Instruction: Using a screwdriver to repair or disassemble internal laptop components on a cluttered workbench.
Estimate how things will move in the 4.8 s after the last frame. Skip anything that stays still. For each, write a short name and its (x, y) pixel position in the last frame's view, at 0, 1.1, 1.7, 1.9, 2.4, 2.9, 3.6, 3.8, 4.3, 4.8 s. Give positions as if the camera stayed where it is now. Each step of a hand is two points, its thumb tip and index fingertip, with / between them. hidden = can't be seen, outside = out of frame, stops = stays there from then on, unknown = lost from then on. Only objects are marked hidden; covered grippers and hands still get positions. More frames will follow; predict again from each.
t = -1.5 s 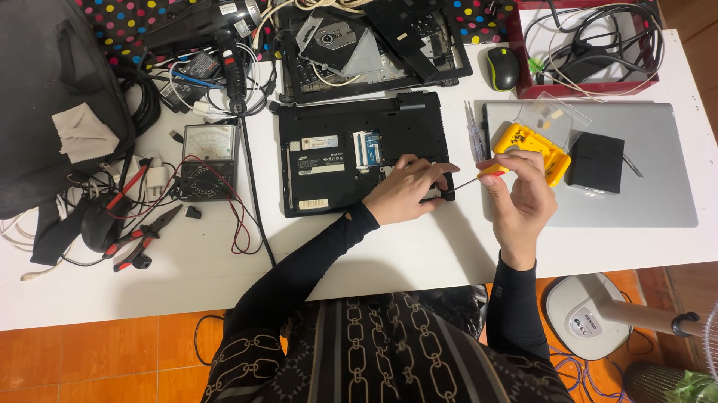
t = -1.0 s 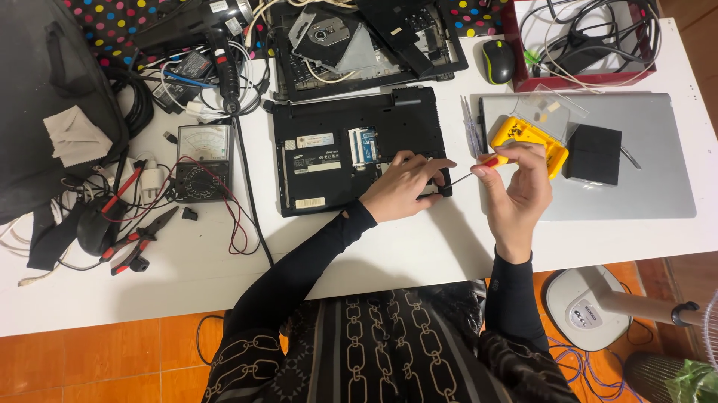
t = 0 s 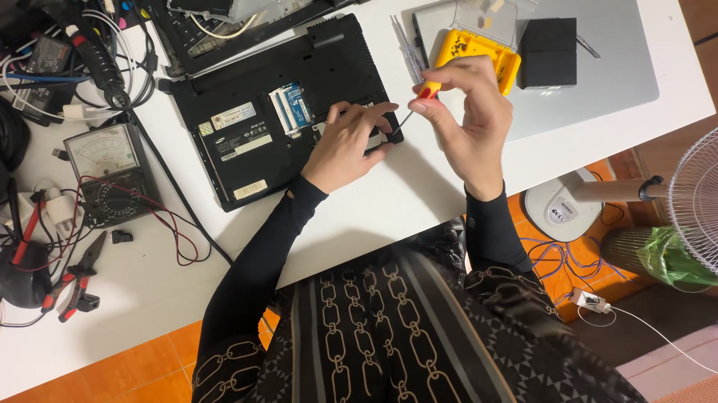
yellow and red screwdriver: (424, 96) (416, 111) (417, 115) (414, 110) (414, 112) (413, 111) (419, 112) stops
right hand: (410, 105)/(425, 76) (413, 113)/(419, 87) (413, 117)/(417, 95) (412, 113)/(417, 86) (406, 119)/(410, 100) (403, 123)/(408, 103) (412, 118)/(417, 90) (410, 119)/(417, 86) (411, 120)/(417, 91) (415, 118)/(426, 95)

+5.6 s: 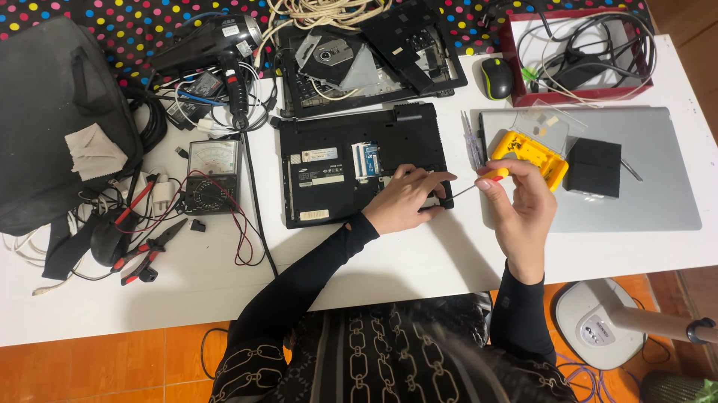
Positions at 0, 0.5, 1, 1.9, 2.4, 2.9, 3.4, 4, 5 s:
right hand: (478, 182)/(490, 167) (468, 185)/(477, 162) (473, 177)/(486, 161) (475, 189)/(479, 174) (479, 187)/(484, 168) (476, 180)/(479, 172) (473, 176)/(481, 161) (472, 177)/(480, 168) (464, 186)/(477, 175)

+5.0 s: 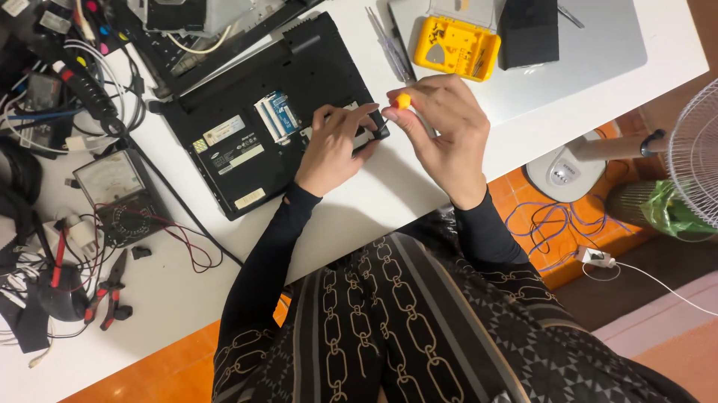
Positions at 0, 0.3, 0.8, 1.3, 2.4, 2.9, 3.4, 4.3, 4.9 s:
yellow and red screwdriver: (399, 103) (406, 104) (418, 89) (536, 86) (523, 102) (524, 113) (515, 127) (547, 125) (605, 119)
left hand: (373, 143)/(373, 106) (373, 146)/(369, 107) (341, 193)/(316, 172) (347, 213)/(324, 192) (324, 207)/(322, 196) (333, 214)/(328, 213) (336, 222)/(330, 216) (331, 218)/(327, 210) (325, 221)/(322, 214)
right hand: (384, 115)/(395, 96) (390, 112)/(401, 95) (411, 95)/(417, 74) (569, 75)/(552, 65) (563, 101)/(552, 84) (569, 107)/(552, 94) (558, 121)/(545, 105) (592, 130)/(579, 118) (657, 129)/(655, 114)

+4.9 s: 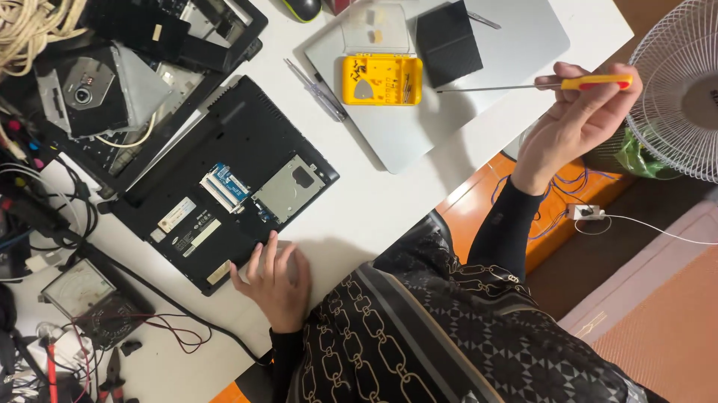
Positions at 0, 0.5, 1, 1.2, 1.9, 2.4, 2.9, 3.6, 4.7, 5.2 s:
yellow and red screwdriver: (559, 85) (518, 70) (490, 84) (487, 85) (490, 83) (485, 77) (489, 78) (494, 77) (531, 101) (367, 118)
left hand: (297, 251)/(291, 247) (297, 251)/(292, 246) (298, 254)/(291, 250) (297, 257)/(292, 252) (297, 257)/(289, 251) (298, 253)/(287, 247) (316, 217)/(306, 203) (383, 100)/(383, 84) (346, 106)/(356, 91) (177, 203)/(184, 204)
right hand: (616, 89)/(611, 70) (571, 70)/(562, 58) (533, 85)/(529, 71) (531, 85)/(525, 77) (533, 83)/(526, 75) (524, 77)/(518, 70) (527, 78)/(524, 68) (531, 78)/(528, 70) (579, 121)/(573, 98) (452, 116)/(445, 80)

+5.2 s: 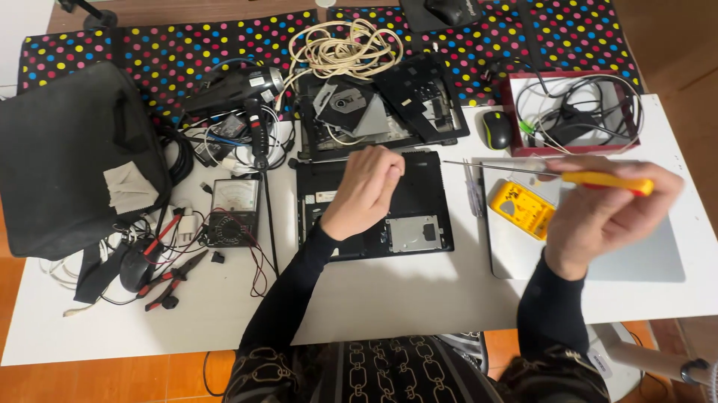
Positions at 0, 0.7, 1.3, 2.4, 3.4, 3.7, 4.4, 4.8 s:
yellow and red screwdriver: (563, 176) (491, 158) (514, 150) (510, 136) (502, 139) (501, 138) (495, 137) (489, 137)
left hand: (398, 167)/(397, 171) (360, 161)/(354, 159) (364, 168)/(360, 165) (371, 171)/(368, 167) stops
right hand: (635, 187)/(626, 177) (534, 172)/(550, 146) (571, 154)/(574, 135) (578, 135)/(570, 108) (566, 132)/(560, 121) (562, 132)/(555, 121) (555, 129)/(551, 118) (541, 132)/(546, 118)

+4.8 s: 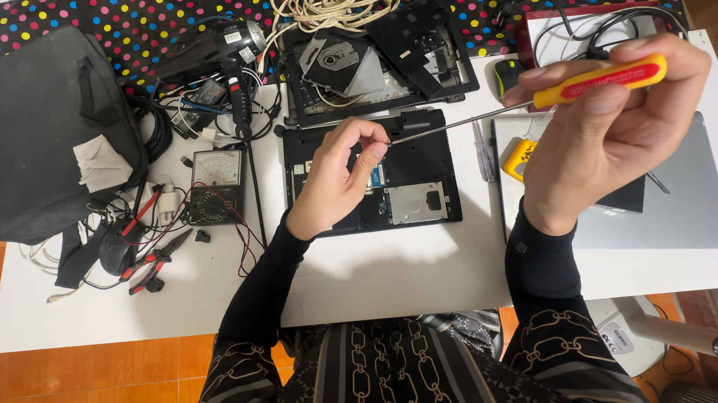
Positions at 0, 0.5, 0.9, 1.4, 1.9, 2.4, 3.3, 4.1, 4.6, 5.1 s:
yellow and red screwdriver: (535, 101) (483, 87) (358, 132) (345, 133) (340, 144) (349, 137) (353, 155) (357, 163) (366, 156) (366, 153)
left hand: (385, 147)/(380, 141) (372, 144)/(367, 140) (353, 187)/(346, 183) (356, 198)/(348, 189) (357, 203)/(350, 198) (356, 200)/(351, 194) (358, 201)/(352, 186) stops
right hand: (614, 88)/(614, 72) (525, 81)/(569, 39) (370, 119)/(371, 106) (340, 144)/(342, 117) (335, 156)/(338, 131) (344, 150)/(348, 125) (352, 170)/(334, 142) (353, 175)/(335, 154) (365, 165)/(345, 146) (365, 165)/(346, 142)

